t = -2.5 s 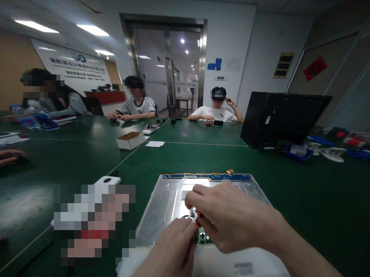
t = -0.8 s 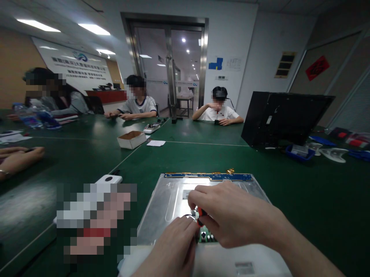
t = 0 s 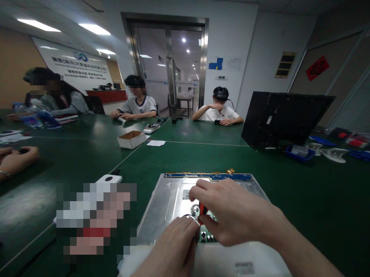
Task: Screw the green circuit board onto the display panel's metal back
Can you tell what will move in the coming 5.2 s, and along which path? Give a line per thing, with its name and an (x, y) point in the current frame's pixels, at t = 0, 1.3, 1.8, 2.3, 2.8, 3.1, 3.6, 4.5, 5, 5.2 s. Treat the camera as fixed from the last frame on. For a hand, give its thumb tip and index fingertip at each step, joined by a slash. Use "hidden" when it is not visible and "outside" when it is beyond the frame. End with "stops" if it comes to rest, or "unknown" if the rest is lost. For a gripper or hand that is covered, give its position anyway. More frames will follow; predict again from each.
red and black screwdriver: (202, 211) (203, 220) (205, 213) (203, 212) (202, 212) (201, 218) (203, 210) (203, 216) (204, 212) (204, 210)
right hand: (203, 219)/(196, 210) (205, 228)/(192, 219) (198, 223)/(196, 212) (196, 222)/(199, 213) (198, 221)/(198, 215) (199, 228)/(196, 218) (191, 219)/(200, 210) (198, 228)/(198, 216) (196, 220)/(197, 211) (191, 215)/(201, 208)

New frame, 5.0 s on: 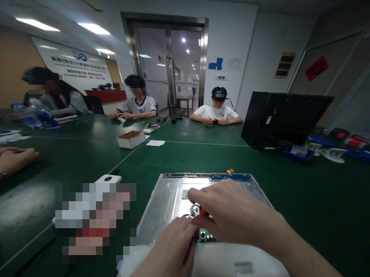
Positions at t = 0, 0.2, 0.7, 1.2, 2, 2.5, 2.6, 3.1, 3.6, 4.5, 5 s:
red and black screwdriver: (203, 212) (203, 209) (201, 218) (200, 215) (200, 220) (202, 212) (199, 216) (201, 212) (200, 218) (201, 213) (201, 216)
right hand: (195, 220)/(197, 211) (191, 215)/(200, 208) (202, 227)/(194, 219) (188, 227)/(193, 215) (193, 228)/(190, 213) (194, 216)/(191, 207) (196, 222)/(189, 210) (186, 221)/(194, 212) (200, 227)/(187, 214) (195, 216)/(194, 210) (191, 227)/(190, 208)

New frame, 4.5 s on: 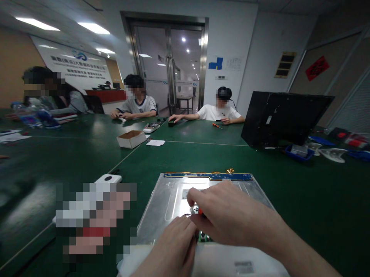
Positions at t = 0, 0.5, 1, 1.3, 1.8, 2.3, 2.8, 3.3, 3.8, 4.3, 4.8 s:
red and black screwdriver: (201, 212) (201, 216) (202, 210) (201, 219) (203, 212) (201, 222) (203, 214) (202, 218) (202, 216) (204, 212) (204, 211)
right hand: (195, 216)/(194, 210) (191, 227)/(190, 208) (193, 216)/(194, 208) (201, 226)/(192, 215) (186, 223)/(198, 212) (201, 229)/(194, 221) (184, 231)/(196, 214) (199, 227)/(193, 217) (195, 229)/(193, 214) (193, 219)/(196, 212) (196, 227)/(199, 211)

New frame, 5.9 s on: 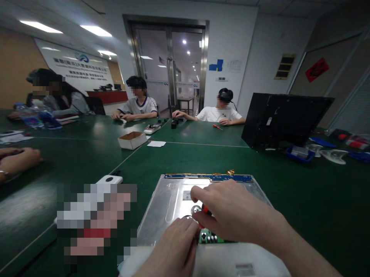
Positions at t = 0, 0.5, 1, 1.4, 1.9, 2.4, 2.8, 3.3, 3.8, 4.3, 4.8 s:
right hand: (196, 216)/(198, 209) (191, 221)/(196, 207) (201, 223)/(192, 213) (195, 217)/(201, 214) (192, 218)/(195, 208) (197, 223)/(195, 211) (202, 226)/(192, 214) (200, 223)/(197, 218) (199, 222)/(198, 216) (196, 220)/(200, 217) (199, 221)/(197, 216)

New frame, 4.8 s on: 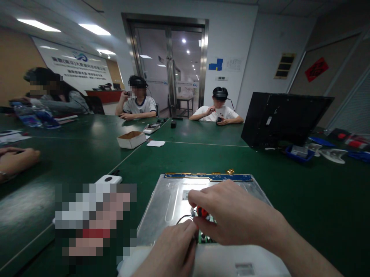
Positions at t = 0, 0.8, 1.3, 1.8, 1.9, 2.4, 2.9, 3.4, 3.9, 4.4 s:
right hand: (198, 221)/(197, 216) (197, 229)/(194, 218) (199, 222)/(198, 219) (191, 222)/(198, 213) (193, 219)/(199, 214) (194, 228)/(196, 215) (199, 223)/(197, 218) (194, 221)/(197, 214) (191, 230)/(197, 219) (191, 228)/(195, 216)

